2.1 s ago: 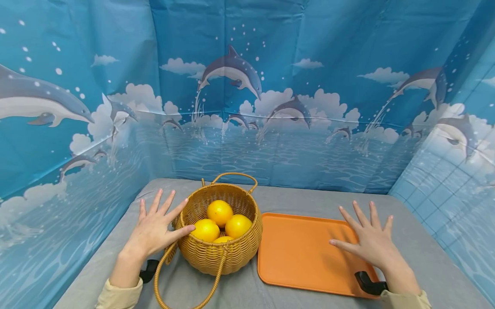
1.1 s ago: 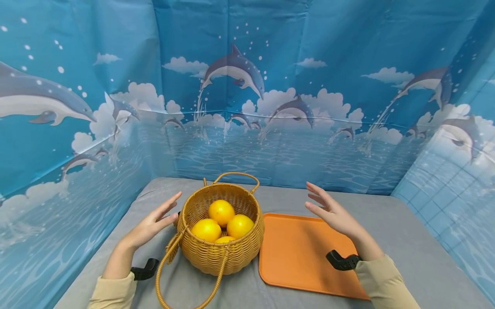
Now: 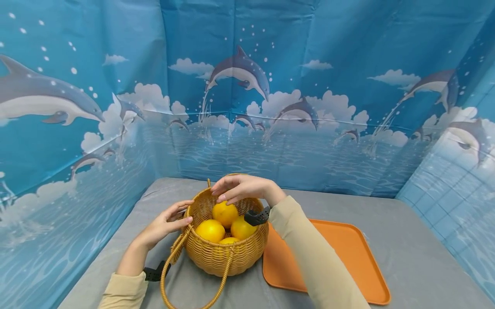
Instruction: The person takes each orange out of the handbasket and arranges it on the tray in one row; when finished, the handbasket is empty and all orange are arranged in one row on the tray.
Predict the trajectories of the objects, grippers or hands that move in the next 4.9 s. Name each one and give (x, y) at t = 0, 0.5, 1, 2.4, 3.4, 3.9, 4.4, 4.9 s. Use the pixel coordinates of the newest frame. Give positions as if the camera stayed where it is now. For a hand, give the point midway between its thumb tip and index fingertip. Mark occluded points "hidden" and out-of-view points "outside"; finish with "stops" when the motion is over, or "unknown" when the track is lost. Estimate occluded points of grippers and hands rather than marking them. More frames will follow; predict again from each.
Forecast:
right hand: (225, 194) (216, 209) (212, 222) (215, 229) stops

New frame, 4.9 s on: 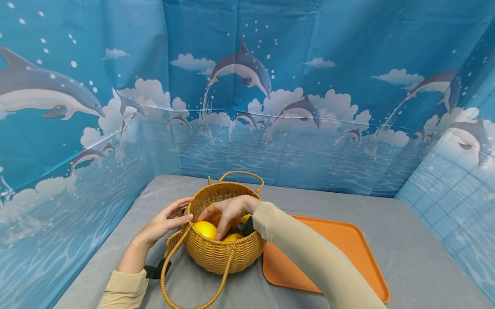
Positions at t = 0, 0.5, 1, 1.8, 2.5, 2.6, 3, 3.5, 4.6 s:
yellow orange: (204, 231) (204, 229) (205, 228) (207, 225) (208, 214) (210, 209) (234, 181) (282, 189) (282, 216)
right hand: (215, 230) (214, 227) (216, 227) (215, 225) (215, 211) (217, 206) (240, 176) (291, 185) (291, 213)

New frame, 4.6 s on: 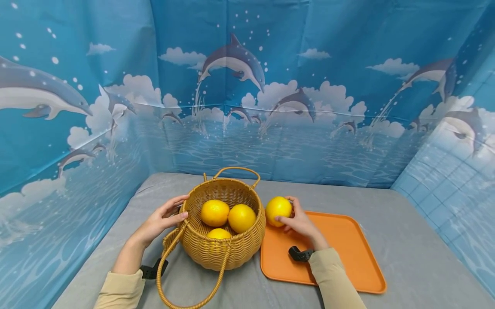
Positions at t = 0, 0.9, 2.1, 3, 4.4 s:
right hand: (287, 209) (286, 203) (286, 202) (290, 198) (217, 182)

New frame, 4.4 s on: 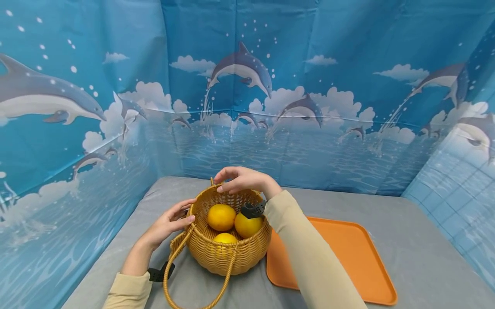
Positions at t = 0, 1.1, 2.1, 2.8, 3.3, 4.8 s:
yellow orange: (221, 217) (221, 217) (213, 224) (212, 225) (208, 226) (206, 229)
right hand: (224, 185) (224, 207) (224, 217) (222, 218) (221, 220) (219, 224)

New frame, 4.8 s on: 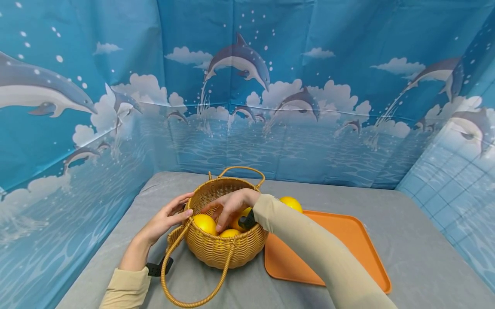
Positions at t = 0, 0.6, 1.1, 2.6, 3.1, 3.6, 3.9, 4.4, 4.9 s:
yellow orange: (203, 225) (203, 224) (205, 224) (207, 224) (208, 224) (208, 223) (210, 223) (210, 224) (210, 214)
right hand: (217, 219) (217, 220) (220, 223) (218, 221) (218, 221) (216, 220) (218, 218) (218, 221) (219, 206)

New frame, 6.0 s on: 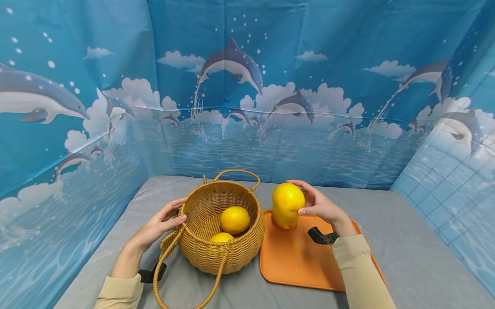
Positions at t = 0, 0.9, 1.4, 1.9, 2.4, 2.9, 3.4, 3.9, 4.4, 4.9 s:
yellow orange: (288, 199) (312, 211) (313, 213) (309, 216) (302, 216) (299, 215) (300, 215) (303, 216) (307, 217) (310, 218)
right hand: (299, 196) (323, 208) (323, 211) (319, 214) (316, 214) (315, 213) (315, 211) (317, 208) stops

